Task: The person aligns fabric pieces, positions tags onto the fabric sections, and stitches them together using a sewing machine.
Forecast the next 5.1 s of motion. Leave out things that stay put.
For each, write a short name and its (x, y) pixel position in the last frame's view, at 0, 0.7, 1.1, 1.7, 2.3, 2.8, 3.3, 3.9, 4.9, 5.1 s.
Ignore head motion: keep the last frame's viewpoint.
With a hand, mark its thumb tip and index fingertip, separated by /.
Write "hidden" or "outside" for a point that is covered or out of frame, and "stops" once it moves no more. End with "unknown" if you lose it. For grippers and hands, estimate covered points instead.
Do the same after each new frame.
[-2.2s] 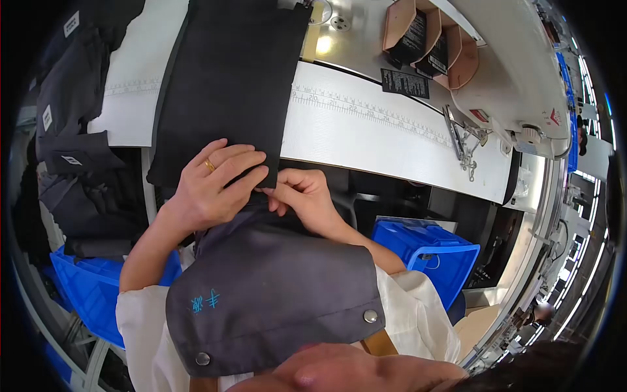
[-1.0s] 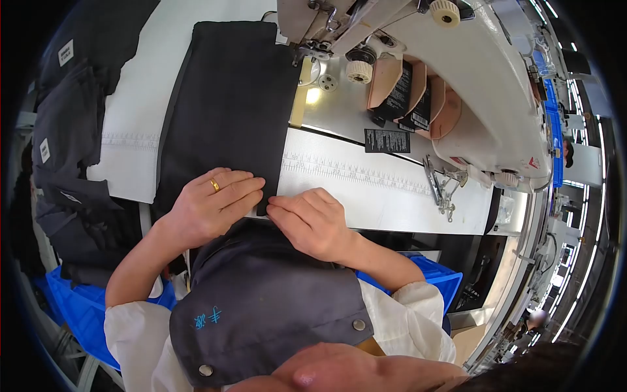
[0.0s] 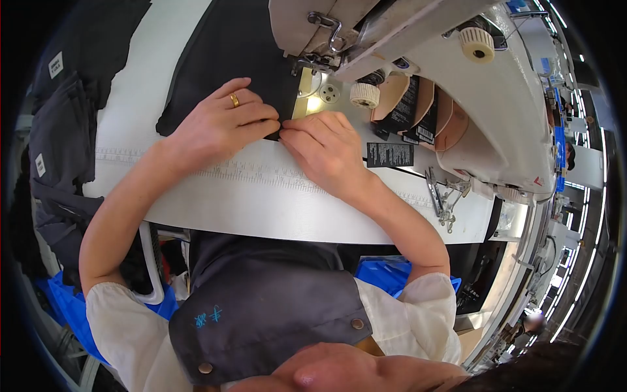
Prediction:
black fabric piece: (233, 61) (229, 22) (234, 39) (197, 140) (203, 127) (204, 129) (203, 120) (206, 103) (200, 98) (198, 96)
left hand: (249, 135)/(267, 123) (263, 67)/(282, 63) (217, 52)/(213, 38) (264, 119)/(262, 96) (275, 102)/(268, 97) (276, 106)/(271, 98) (275, 97)/(267, 88) (282, 72)/(291, 51) (250, 137)/(249, 129) (247, 133)/(245, 125)
right hand: (292, 146)/(286, 133) (301, 106)/(303, 85) (313, 121)/(311, 101) (278, 173)/(277, 151) (309, 139)/(301, 123) (305, 142)/(298, 123) (298, 137)/(292, 115) (293, 117)/(299, 92) (298, 134)/(295, 113) (306, 170)/(288, 153)

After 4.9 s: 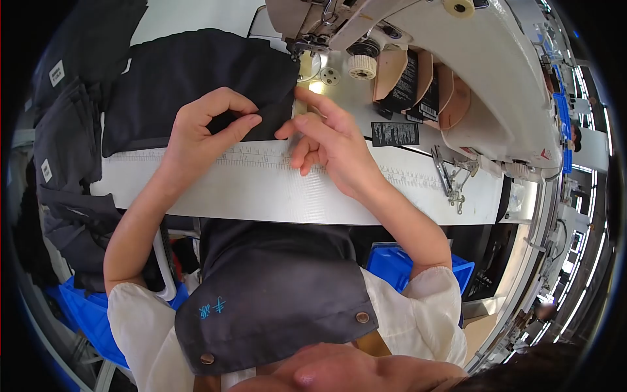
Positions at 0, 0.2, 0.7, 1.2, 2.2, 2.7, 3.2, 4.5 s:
black fabric piece: (201, 86) (200, 85) (196, 84) (199, 85) (201, 91) (199, 74) (196, 56) (188, 34)
left hand: (253, 120)/(250, 112) (249, 117)/(247, 110) (252, 131)/(260, 118) (254, 139)/(271, 130) (255, 151)/(268, 139) (257, 129)/(269, 116) (263, 92)/(276, 81) (269, 58)/(285, 53)
right hand: (300, 114)/(296, 97) (309, 147)/(291, 135) (268, 136)/(282, 142) (283, 134)/(276, 152) (310, 131)/(306, 116) (308, 121)/(295, 98) (308, 101)/(297, 85) (313, 77)/(306, 67)

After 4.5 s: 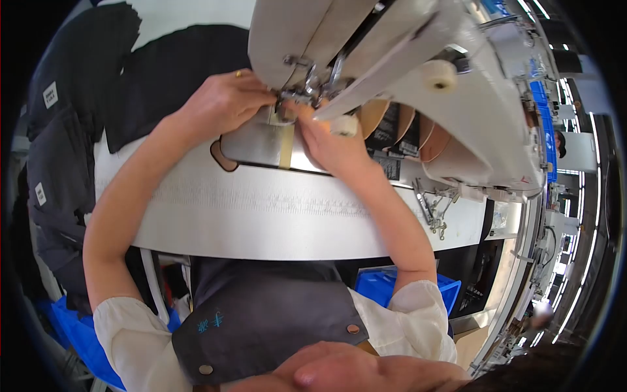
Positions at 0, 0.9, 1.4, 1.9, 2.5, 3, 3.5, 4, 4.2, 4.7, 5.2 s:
black fabric piece: (178, 73) (197, 198) (200, 204) (196, 198) (209, 193) (213, 194) (217, 225) (211, 226) (208, 229) (185, 239) (196, 246)
left hand: (256, 102)/(271, 97) (210, 277)/(227, 253) (232, 268)/(224, 251) (258, 246)/(234, 220) (257, 247)/(241, 233) (221, 219)/(214, 225) (228, 223)/(219, 218) (245, 244)/(240, 223) (245, 251)/(242, 227) (171, 220)/(173, 211) (196, 235)/(194, 227)
right hand: (299, 120)/(292, 110) (252, 195)/(258, 176) (276, 196)/(271, 202) (247, 228)/(235, 210) (245, 234)/(238, 227) (274, 203)/(282, 198) (291, 258)/(300, 254) (259, 256)/(258, 232) (257, 257)/(255, 234) (232, 266)/(266, 237) (258, 251)/(262, 241)

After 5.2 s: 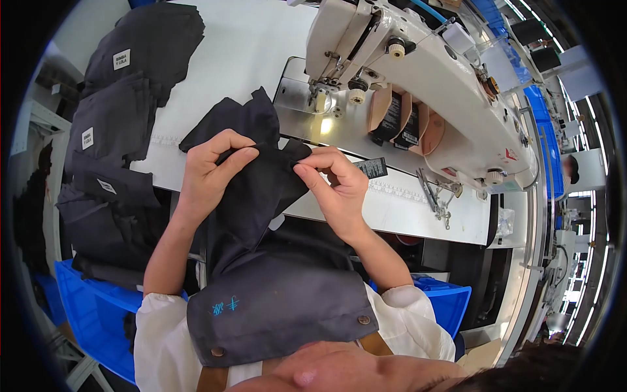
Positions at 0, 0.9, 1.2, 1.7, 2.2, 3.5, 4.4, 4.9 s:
black fabric piece: (250, 162) (247, 163) (248, 164) (250, 164) (251, 163) (249, 162) (199, 133) (250, 107)
left hand: (253, 152)/(251, 149) (241, 154)/(239, 155) (242, 154)/(239, 156) (243, 155)/(240, 157) (247, 154)/(245, 157) (251, 158)/(248, 155) (211, 96)/(211, 92) (301, 97)/(298, 90)
right hand: (296, 172)/(300, 164) (287, 184)/(291, 168) (288, 186)/(296, 180) (287, 187)/(298, 187) (296, 181)/(301, 167) (295, 180)/(300, 174) (221, 152)/(226, 160) (304, 134)/(306, 143)

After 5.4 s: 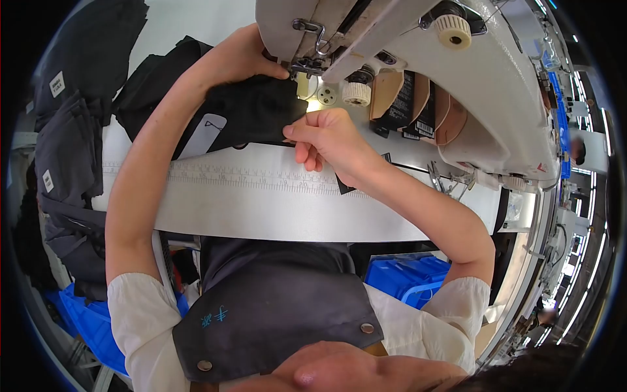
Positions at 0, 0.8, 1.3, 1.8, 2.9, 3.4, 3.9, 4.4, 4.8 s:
black fabric piece: (216, 102) (217, 99) (217, 85) (214, 63) (207, 149) (216, 157) (212, 176) (202, 192) (194, 205)
left hand: (281, 77)/(284, 50) (281, 69)/(286, 44) (282, 54)/(285, 36) (286, 28)/(295, 8) (259, 246)/(254, 242) (253, 207)/(238, 197) (231, 216)/(203, 206) (232, 201)/(232, 188) (213, 206)/(211, 197)
right hand: (284, 128)/(290, 142) (285, 128)/(290, 140) (287, 106)/(291, 117) (302, 119)/(300, 129) (252, 182)/(253, 183) (260, 217)/(261, 194) (278, 189)/(272, 164) (253, 235)/(265, 198) (244, 244)/(265, 222)

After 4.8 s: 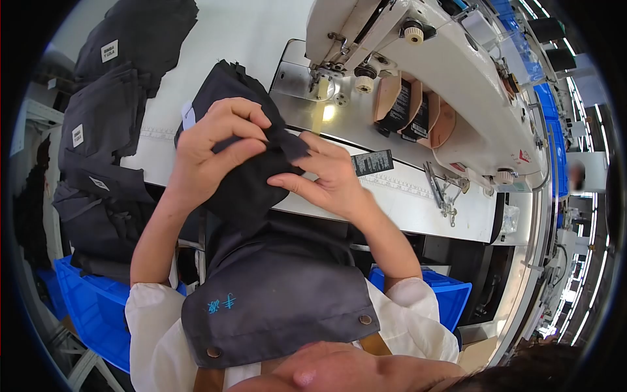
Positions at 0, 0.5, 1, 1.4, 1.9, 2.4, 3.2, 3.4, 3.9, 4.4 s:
black fabric piece: (240, 145) (247, 149) (245, 145) (251, 142) (158, 137) (249, 97) (257, 86) (257, 85) (261, 62) (259, 57)
left hand: (258, 144)/(258, 137) (256, 151)/(250, 144) (254, 153)/(249, 151) (243, 146)/(236, 148) (140, 104)/(143, 99) (306, 84)/(302, 76) (305, 79)/(316, 56) (307, 76)/(317, 55) (317, 50)/(322, 38) (320, 44)/(320, 38)
right hand: (272, 186)/(291, 174) (287, 166)/(294, 160) (284, 168)/(296, 166) (294, 170)/(296, 166) (197, 139)/(204, 151) (305, 122)/(303, 136) (307, 114)/(309, 126) (309, 111)/(309, 122) (316, 101)/(313, 110) (319, 136)/(316, 144)

